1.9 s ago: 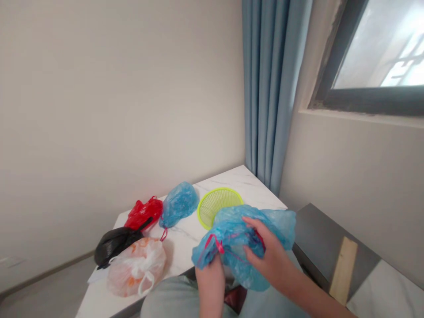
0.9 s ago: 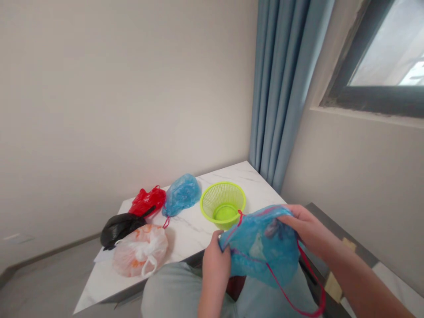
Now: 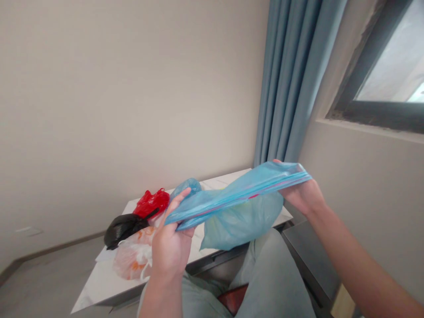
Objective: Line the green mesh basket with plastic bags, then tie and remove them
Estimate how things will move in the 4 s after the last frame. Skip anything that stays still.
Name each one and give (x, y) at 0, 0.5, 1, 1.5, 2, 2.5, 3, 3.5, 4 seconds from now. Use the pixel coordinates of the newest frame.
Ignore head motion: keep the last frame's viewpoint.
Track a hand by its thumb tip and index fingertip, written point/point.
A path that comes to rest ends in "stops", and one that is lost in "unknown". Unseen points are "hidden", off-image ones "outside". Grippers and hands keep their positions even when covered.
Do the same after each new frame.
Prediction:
blue drawstring plastic bag: (240, 207) (226, 198) (216, 213) (222, 213) (240, 213) (227, 215) stops
left hand: (182, 205)/(186, 192) (186, 227)/(180, 215) (198, 229)/(190, 221) (203, 224)/(199, 212) (225, 211)/(223, 217) (197, 211)/(198, 211) (203, 198)/(203, 203) unknown
right hand: (293, 165)/(278, 164) (266, 182)/(267, 173) (235, 206)/(229, 203) (243, 192)/(238, 190) (256, 195)/(259, 194) (246, 197)/(245, 199) (238, 189)/(239, 191) unknown

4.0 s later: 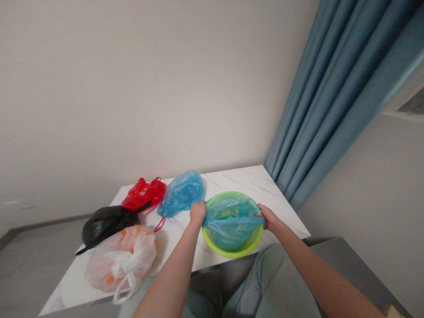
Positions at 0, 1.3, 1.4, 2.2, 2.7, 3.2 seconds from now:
left hand: (202, 202)/(204, 208) (212, 232)/(206, 237) (212, 233)/(209, 238) unknown
right hand: (253, 207)/(253, 210) (264, 235)/(267, 237) (262, 238)/(264, 240) (255, 238)/(255, 233) (246, 205)/(247, 198) (246, 205)/(248, 202)

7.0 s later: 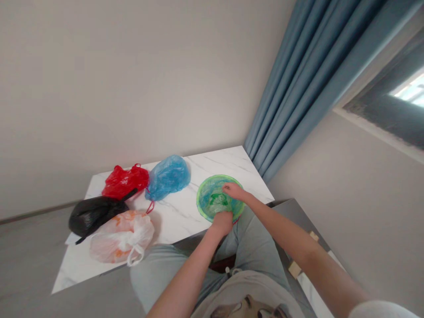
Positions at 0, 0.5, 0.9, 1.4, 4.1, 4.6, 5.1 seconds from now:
blue drawstring plastic bag: (219, 198) (221, 200) (221, 200) (221, 200) (218, 208) stops
green mesh basket: (221, 199) (221, 199) (221, 199) (221, 199) (218, 207) stops
left hand: (232, 222)/(232, 221) (214, 237)/(217, 225) (214, 271)/(213, 260) (209, 227)/(209, 227) (191, 216)/(194, 217) (193, 217)/(190, 216) (193, 220)/(193, 222)

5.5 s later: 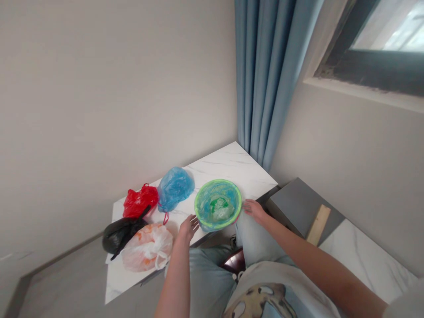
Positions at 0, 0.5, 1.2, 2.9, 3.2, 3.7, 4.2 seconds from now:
left hand: (194, 217)/(196, 217) (200, 207)/(200, 207) (192, 205)/(187, 203) (196, 223)/(196, 224) (193, 222)/(193, 223) (192, 226)/(194, 228) (196, 227)/(195, 230)
right hand: (246, 203)/(245, 201) (238, 208)/(239, 209) (231, 213)/(233, 214) (231, 196)/(232, 197) (234, 193)/(235, 194) (233, 191)/(233, 190) (236, 203)/(238, 200)

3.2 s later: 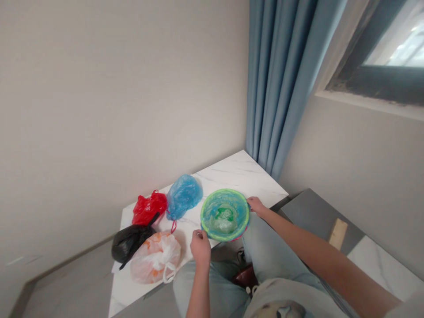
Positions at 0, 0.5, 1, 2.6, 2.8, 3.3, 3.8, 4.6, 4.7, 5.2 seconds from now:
blue drawstring plastic bag: (225, 215) (224, 217) (223, 220) (222, 200) (221, 201) (222, 202) (223, 198) (224, 199) (223, 198) (220, 200)
green mesh basket: (225, 215) (224, 217) (223, 220) (223, 201) (223, 201) (222, 202) (224, 198) (224, 199) (224, 199) (220, 202)
left hand: (203, 232)/(203, 233) (202, 236)/(204, 238) (206, 238)/(205, 240) (202, 202)/(203, 201) (199, 197)/(200, 197) (197, 192)/(201, 195) (196, 191)/(197, 193) (206, 201)/(202, 197) (206, 200)/(201, 196) (201, 195)/(198, 191)
right hand: (244, 202)/(246, 204) (244, 200)/(244, 199) (247, 214)/(249, 209) unknown

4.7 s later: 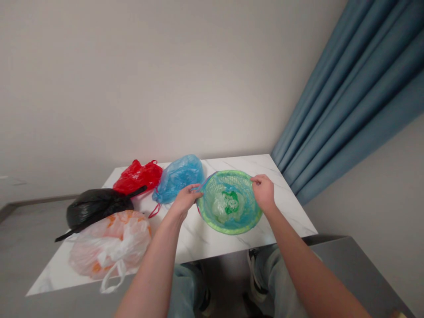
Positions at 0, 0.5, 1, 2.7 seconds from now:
blue drawstring plastic bag: (229, 201) (223, 203) (225, 202) (217, 201)
green mesh basket: (230, 202) (224, 204) (225, 204) (219, 204)
left hand: (206, 194)/(202, 186) (201, 185)/(199, 178) unknown
right hand: (256, 184)/(249, 181) (249, 185)/(246, 189) (257, 180)/(254, 180) (233, 179)/(234, 182)

